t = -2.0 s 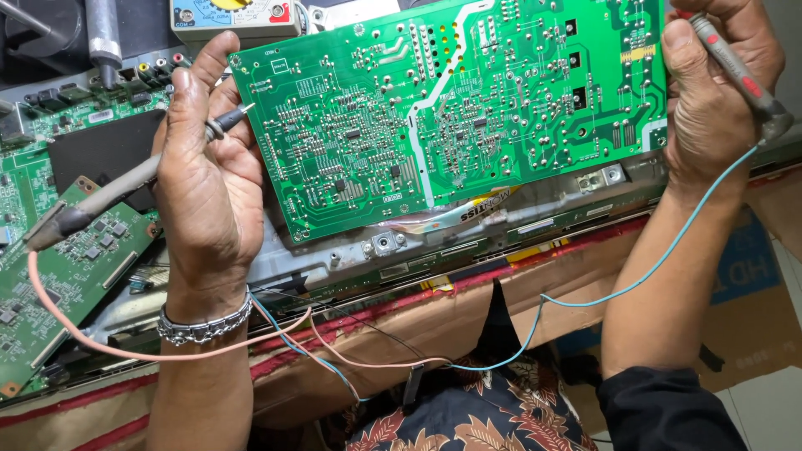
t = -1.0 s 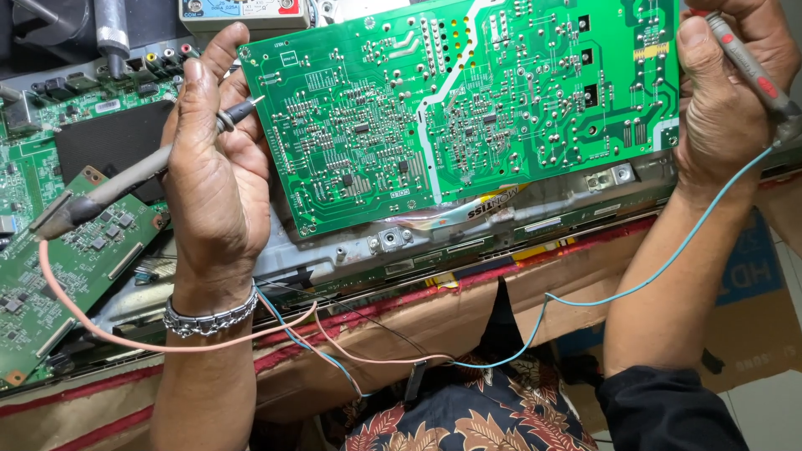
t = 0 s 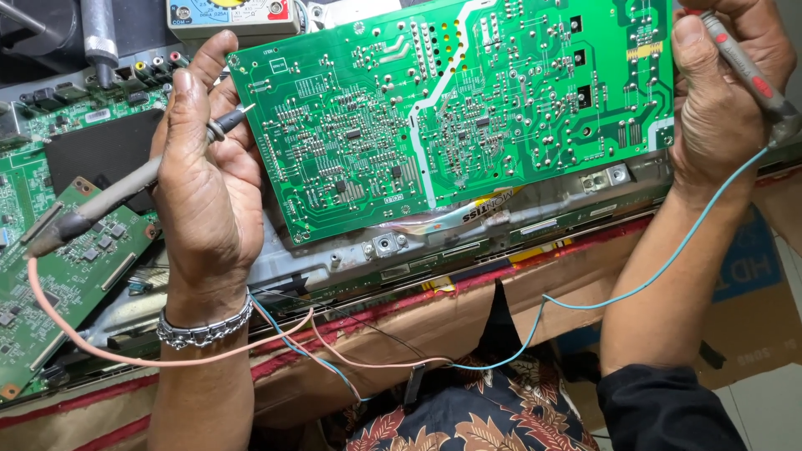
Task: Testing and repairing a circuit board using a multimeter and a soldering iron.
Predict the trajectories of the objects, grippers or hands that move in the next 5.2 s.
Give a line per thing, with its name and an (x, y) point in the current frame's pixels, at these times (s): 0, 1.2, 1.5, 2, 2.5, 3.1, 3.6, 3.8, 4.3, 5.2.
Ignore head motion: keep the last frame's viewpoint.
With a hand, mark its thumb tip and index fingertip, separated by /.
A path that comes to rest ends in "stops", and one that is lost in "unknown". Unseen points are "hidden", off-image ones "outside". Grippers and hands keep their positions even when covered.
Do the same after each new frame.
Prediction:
grey probe with black tip and pink lead: (133, 183) (135, 185) (135, 185) (137, 186) (136, 186) (141, 183) (150, 178) (142, 173) (157, 192) (311, 120)
grey probe with red tip and blue lead: (744, 68) (747, 59) (746, 62) (749, 61) (754, 58) (750, 52) (736, 58) (737, 57) (759, 42) (570, 132)
left hand: (181, 78)/(229, 37) (189, 81)/(230, 40) (190, 80)/(229, 40) (191, 80)/(230, 40) (190, 79)/(230, 39) (196, 73)/(232, 36) (195, 63)/(222, 38) (192, 61)/(221, 37) (203, 81)/(220, 46) (418, 65)/(408, 60)
right hand: (680, 18)/outside (685, 17)/(702, 2) (683, 18)/(694, 5) (688, 17)/outside (697, 9)/outside (704, 7)/outside (684, 15)/outside (684, 15)/outside (731, 9)/outside (504, 96)/(484, 106)

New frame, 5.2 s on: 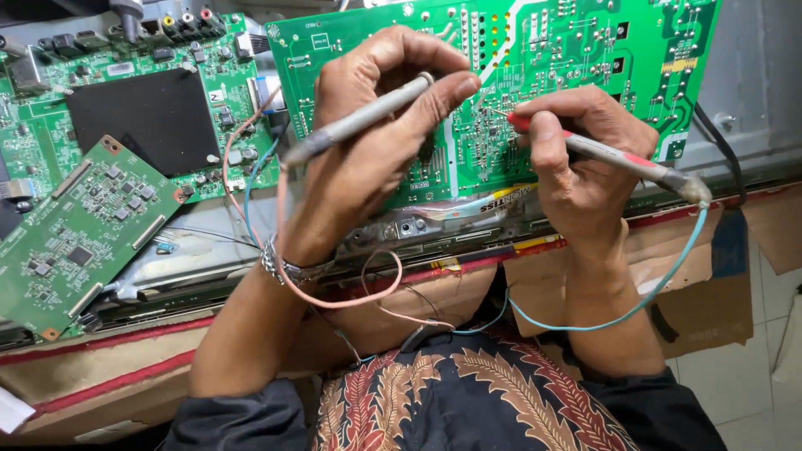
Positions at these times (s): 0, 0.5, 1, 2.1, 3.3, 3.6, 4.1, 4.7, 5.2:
grey probe with black tip and pink lead: (363, 119) (379, 133) (416, 150) (433, 155) (429, 163) (420, 157) (414, 146) (416, 164) (454, 141)
grey probe with red tip and blue lead: (601, 153) (658, 158) (633, 146) (604, 155) (614, 153) (671, 156) (692, 156) (646, 189) (588, 230)
left hand: (474, 79)/(464, 71) (469, 96)/(471, 78) (503, 148)/(488, 129) (480, 145)/(489, 143) (492, 142)/(493, 135) (499, 139)/(492, 122) (493, 129)/(477, 107) (500, 138)/(486, 122) (526, 155)/(520, 137)
right hand: (546, 110)/(523, 113) (631, 99)/(624, 77) (559, 117)/(542, 112) (527, 119)/(521, 117) (533, 119)/(524, 122) (616, 109)/(600, 96) (629, 109)/(635, 88) (593, 141)/(588, 119) (548, 174)/(545, 169)

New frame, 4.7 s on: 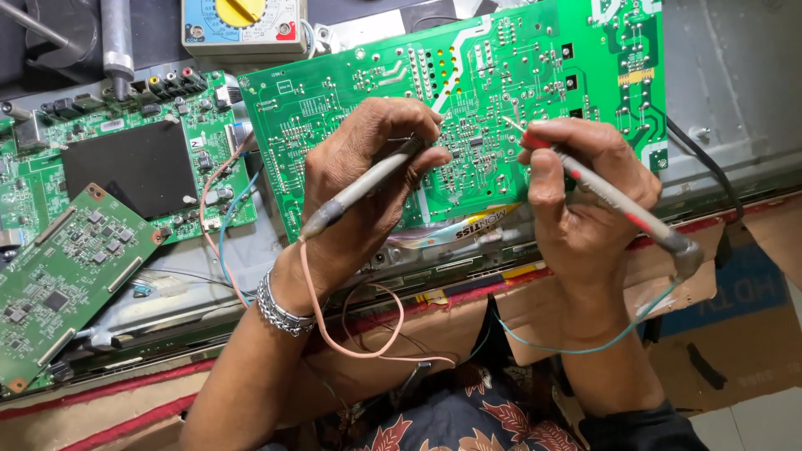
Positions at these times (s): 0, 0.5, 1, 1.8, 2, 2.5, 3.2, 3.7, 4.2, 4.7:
grey probe with black tip and pink lead: (365, 185) (401, 160) (414, 165) (427, 166) (426, 164) (413, 169) (417, 171) (381, 163) (381, 163) (403, 139)
grey probe with red tip and blue lead: (608, 195) (558, 246) (558, 244) (565, 242) (566, 241) (564, 238) (563, 239) (562, 239) (561, 238) (559, 221)
left hand: (448, 154)/(431, 138) (474, 168)/(468, 152) (483, 172)/(471, 157) (481, 175)/(468, 167) (480, 176)/(468, 167) (476, 178)/(466, 167) (477, 178)/(469, 166) (461, 160)/(455, 145) (460, 159)/(454, 145) (485, 142)/(478, 132)
right hand: (544, 150)/(539, 131) (510, 191)/(506, 186) (506, 189)/(504, 185) (502, 188)/(504, 180) (503, 188)/(502, 180) (513, 186)/(512, 177) (511, 185)/(510, 180) (514, 187)/(512, 177) (514, 187)/(515, 176) (517, 175)/(520, 156)

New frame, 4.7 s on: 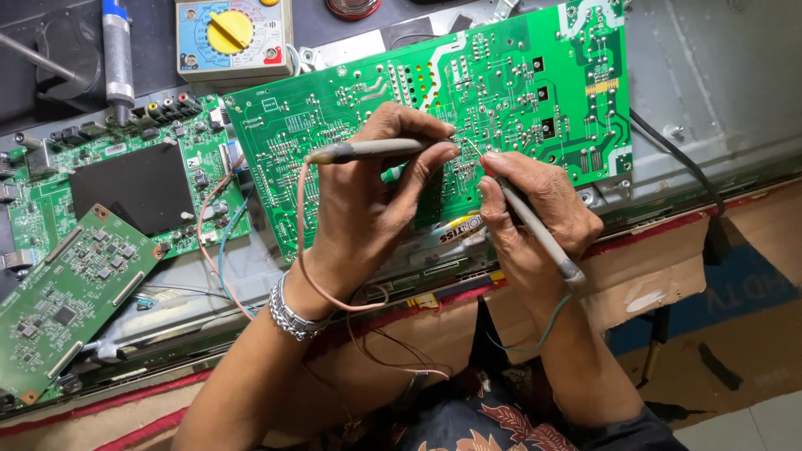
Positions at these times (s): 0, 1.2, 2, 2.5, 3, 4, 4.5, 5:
grey probe with black tip and pink lead: (376, 149) (430, 141) (300, 171) (305, 176) (309, 176) (330, 174) stops
grey probe with red tip and blue lead: (530, 220) (531, 220) (535, 229) (533, 232) (530, 234) (472, 244) stops
left hand: (452, 149)/(446, 140) (483, 142)/(476, 139) (380, 150)/(370, 141) (383, 155)/(373, 146) (384, 159)/(377, 151) (394, 166)/(386, 162) stops
right hand: (489, 179)/(491, 161) (489, 177)/(489, 160) (499, 185)/(501, 166) (496, 189)/(499, 169) (488, 192)/(491, 171) (422, 199)/(422, 188) (417, 200)/(415, 188) (417, 201)/(415, 188)

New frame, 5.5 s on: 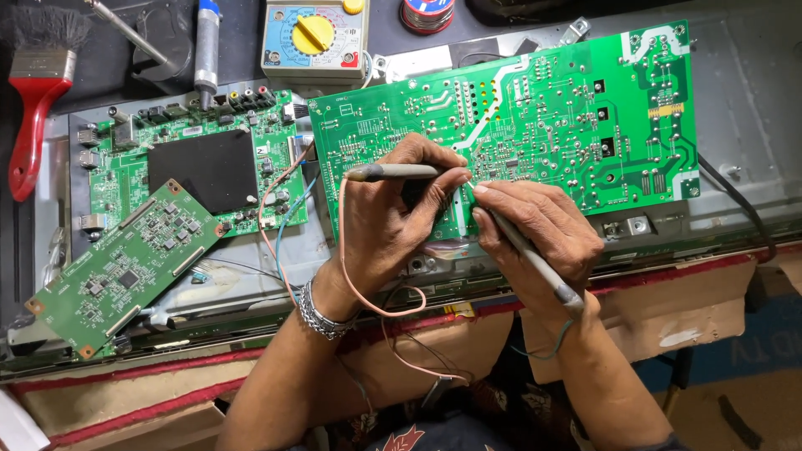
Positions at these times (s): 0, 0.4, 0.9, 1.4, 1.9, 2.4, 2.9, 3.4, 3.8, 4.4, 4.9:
large green power supply board: (505, 143) (505, 143) (505, 143) (505, 143) (505, 143) (505, 143) (496, 150) stops
grey probe with black tip and pink lead: (399, 172) (395, 178) (400, 174) (399, 170) (400, 170) (288, 180) (278, 153) (264, 165) (270, 158) (276, 165) (276, 168)
grey probe with red tip and blue lead: (530, 256) (532, 250) (529, 251) (530, 253) (531, 252) (699, 262) (751, 134) (749, 133) (751, 136) (744, 131) (741, 131)
left hand: (465, 172)/(457, 169) (464, 172)/(459, 159) (468, 168)/(464, 157) (466, 166)/(462, 154) (467, 165)/(462, 155) (366, 128)/(376, 114) (297, 118)/(320, 101) (298, 122)/(306, 86) (317, 127)/(321, 101) (319, 124)/(331, 104) (319, 127)/(330, 106)
right hand: (479, 209)/(479, 196) (491, 200)/(491, 188) (488, 201)/(488, 189) (489, 201)/(489, 188) (489, 203)/(490, 188) (671, 173)/(650, 145) (706, 63)/(699, 100) (694, 69)/(687, 103) (696, 65)/(698, 116) (698, 67)/(682, 99) (697, 70)/(681, 97)

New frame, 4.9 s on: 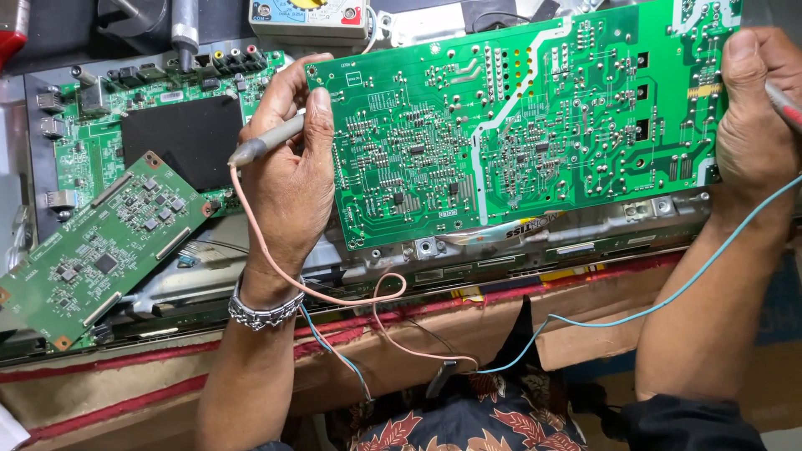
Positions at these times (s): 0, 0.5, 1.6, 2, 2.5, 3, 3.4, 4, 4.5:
grey probe with red tip and blue lead: (783, 105) (784, 108) (548, 263) outside (771, 132) stops
left hand: (322, 90)/(334, 67) (323, 89)/(335, 66) (316, 77)/(319, 46) (322, 86)/(323, 55) (328, 90)/(327, 52) stops
right hand: (741, 35)/(718, 66) (741, 34)/(716, 61) (493, 230)/(517, 216) outside/(777, 31) (728, 52)/(715, 69) stops

